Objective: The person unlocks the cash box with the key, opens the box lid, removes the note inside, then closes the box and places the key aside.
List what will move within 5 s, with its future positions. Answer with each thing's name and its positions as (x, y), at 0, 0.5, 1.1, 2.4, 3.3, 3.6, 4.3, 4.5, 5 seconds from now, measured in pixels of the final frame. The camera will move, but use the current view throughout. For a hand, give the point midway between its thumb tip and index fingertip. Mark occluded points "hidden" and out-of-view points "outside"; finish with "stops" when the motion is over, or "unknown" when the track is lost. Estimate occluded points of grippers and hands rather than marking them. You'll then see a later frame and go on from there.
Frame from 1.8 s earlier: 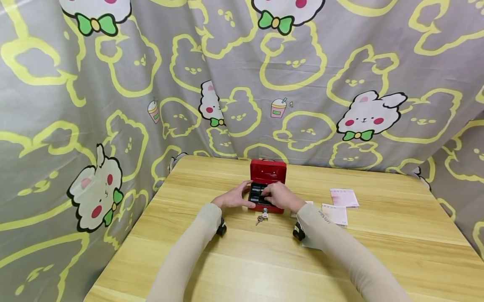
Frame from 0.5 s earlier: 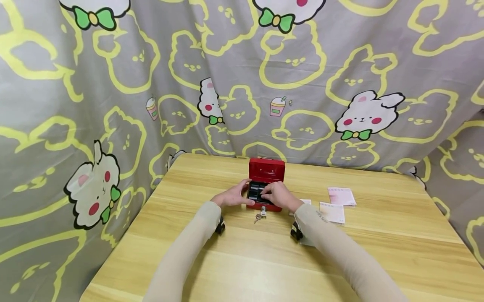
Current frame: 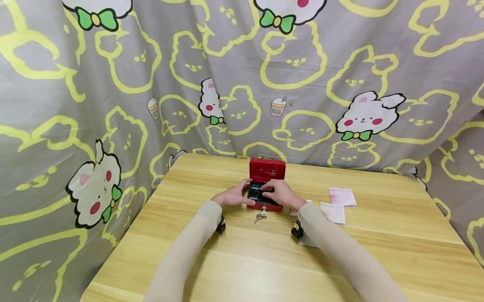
right hand: (263, 192) (288, 173) (286, 164) (282, 173) (278, 183) (277, 189) (277, 196) stops

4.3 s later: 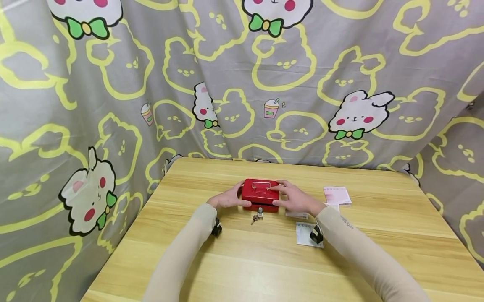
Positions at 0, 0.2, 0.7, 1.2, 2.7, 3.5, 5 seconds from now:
right hand: (272, 196) (272, 198) (271, 198) (273, 192) (273, 192) (273, 193) (272, 215)

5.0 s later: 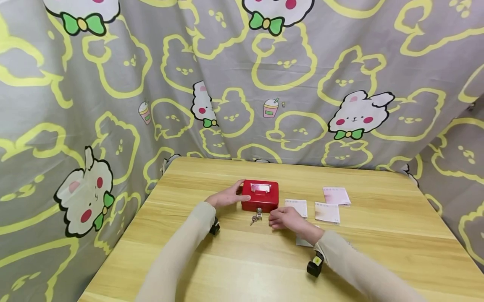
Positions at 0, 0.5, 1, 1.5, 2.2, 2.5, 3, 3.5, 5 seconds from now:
right hand: (271, 215) (264, 214) (261, 216) (260, 217) stops

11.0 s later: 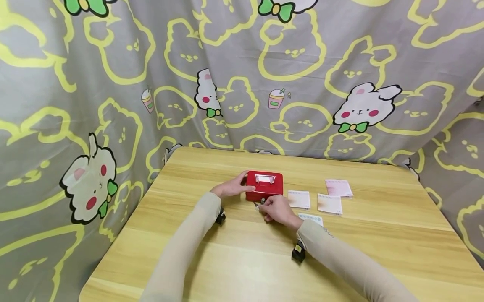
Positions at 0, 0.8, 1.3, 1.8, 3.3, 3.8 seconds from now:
small silver keys on a ring: (259, 206) (259, 209) (260, 209) (259, 209) (255, 214) (255, 219)

